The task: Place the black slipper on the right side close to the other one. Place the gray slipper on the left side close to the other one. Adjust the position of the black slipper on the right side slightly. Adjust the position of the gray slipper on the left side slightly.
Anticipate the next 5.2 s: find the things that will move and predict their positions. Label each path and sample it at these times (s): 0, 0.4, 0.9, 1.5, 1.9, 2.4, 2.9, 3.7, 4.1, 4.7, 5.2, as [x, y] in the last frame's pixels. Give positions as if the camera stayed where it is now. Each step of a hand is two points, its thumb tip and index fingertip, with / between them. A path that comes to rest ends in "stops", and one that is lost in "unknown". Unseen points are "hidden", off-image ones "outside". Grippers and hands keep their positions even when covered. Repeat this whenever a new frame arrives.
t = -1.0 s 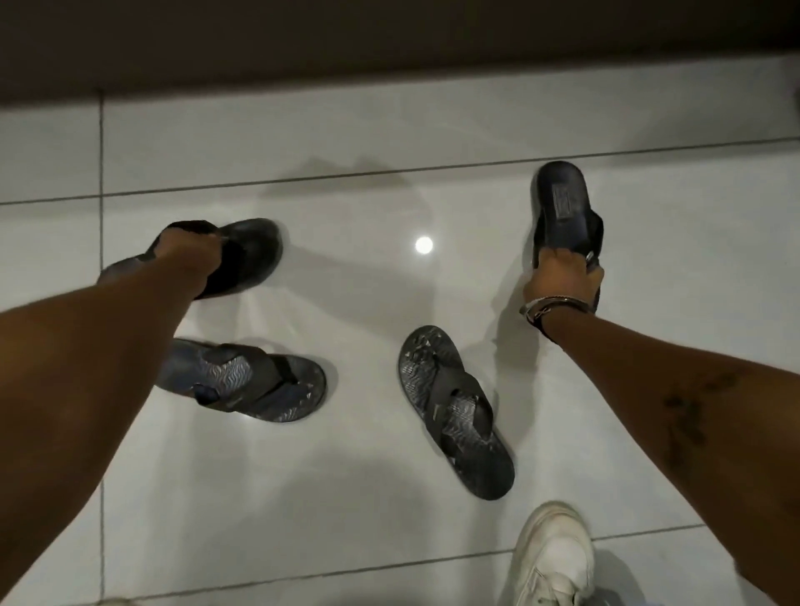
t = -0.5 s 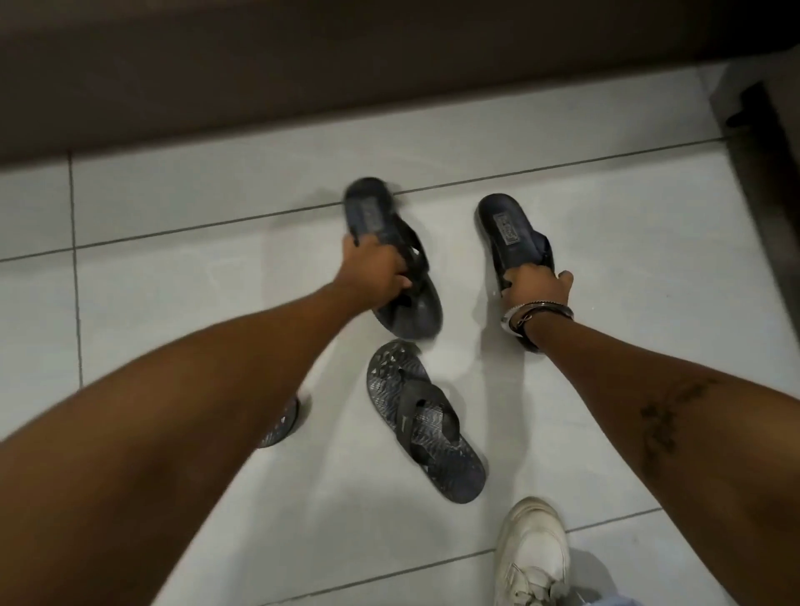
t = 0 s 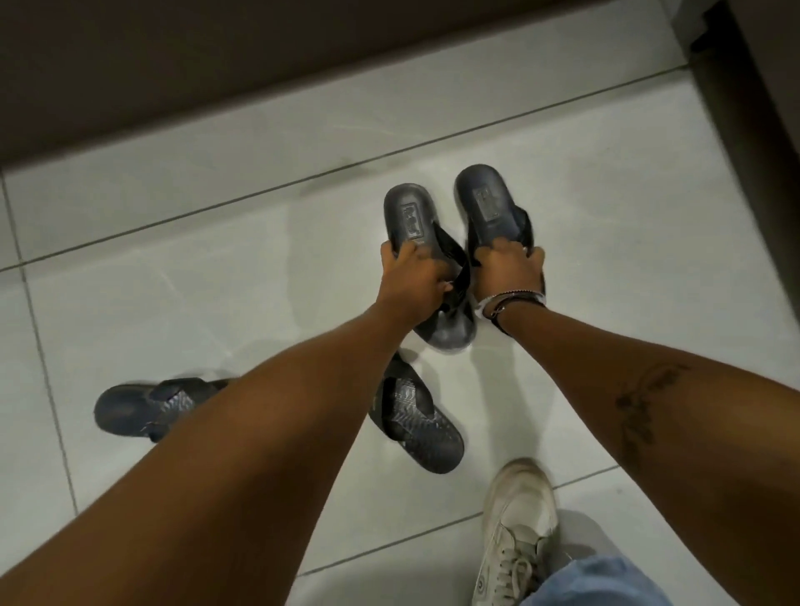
black slipper: [429, 266] [427, 266] [427, 266] [427, 266] [427, 266] [427, 266] [427, 266] [444, 225] stops
black slipper: [498, 246] [503, 251] [503, 251] [503, 251] [503, 251] [503, 251] [501, 242] [514, 202] [508, 231] stops
gray patterned slipper: [175, 407] [175, 407] [87, 457] outside [53, 440] [95, 423] [95, 423] [95, 423] [95, 423] [103, 421] [90, 428]
gray patterned slipper: [411, 410] [411, 410] [373, 383] [211, 358] [190, 377] [173, 387] stops
left hand: [448, 282]/[447, 278] [226, 369]/[219, 355] [184, 431]/[188, 432] [21, 471]/[32, 463] [31, 470]/[44, 459] [159, 393]/[145, 364] [350, 295]/[329, 264] [358, 304]/[326, 266] [250, 304]/[226, 290] [118, 439]/[106, 444] [84, 417]/[93, 433]
right hand: [485, 267]/[479, 269] [354, 375]/[383, 363] [343, 401]/[367, 377] [182, 385]/[166, 368] [167, 409]/[166, 406] [278, 353]/[284, 339] [458, 278]/[463, 274] [470, 220]/[478, 218] [374, 304]/[386, 270] [240, 417]/[240, 346] [225, 412]/[236, 351]

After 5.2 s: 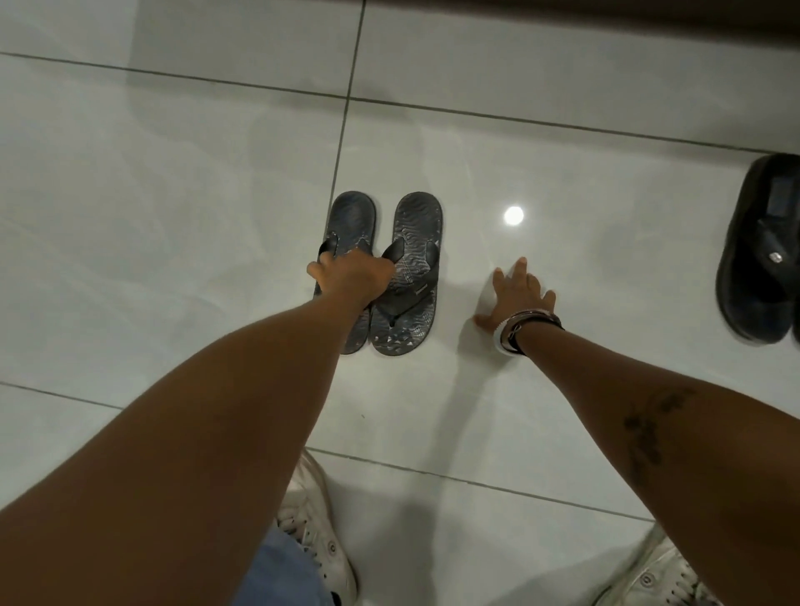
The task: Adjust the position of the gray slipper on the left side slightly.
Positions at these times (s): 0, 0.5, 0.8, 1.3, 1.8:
gray patterned slipper: [346, 271] [352, 267] [350, 266] [333, 217] [309, 181]
gray patterned slipper: [409, 274] [409, 274] [409, 275] [381, 227] [359, 196]
left hand: [379, 263]/[367, 279] [368, 287]/[364, 290] [393, 265]/[374, 271] [364, 196]/[351, 199] [350, 152]/[323, 164]
right hand: [474, 318]/[501, 269] [482, 318]/[500, 271] [481, 305]/[498, 253] stops

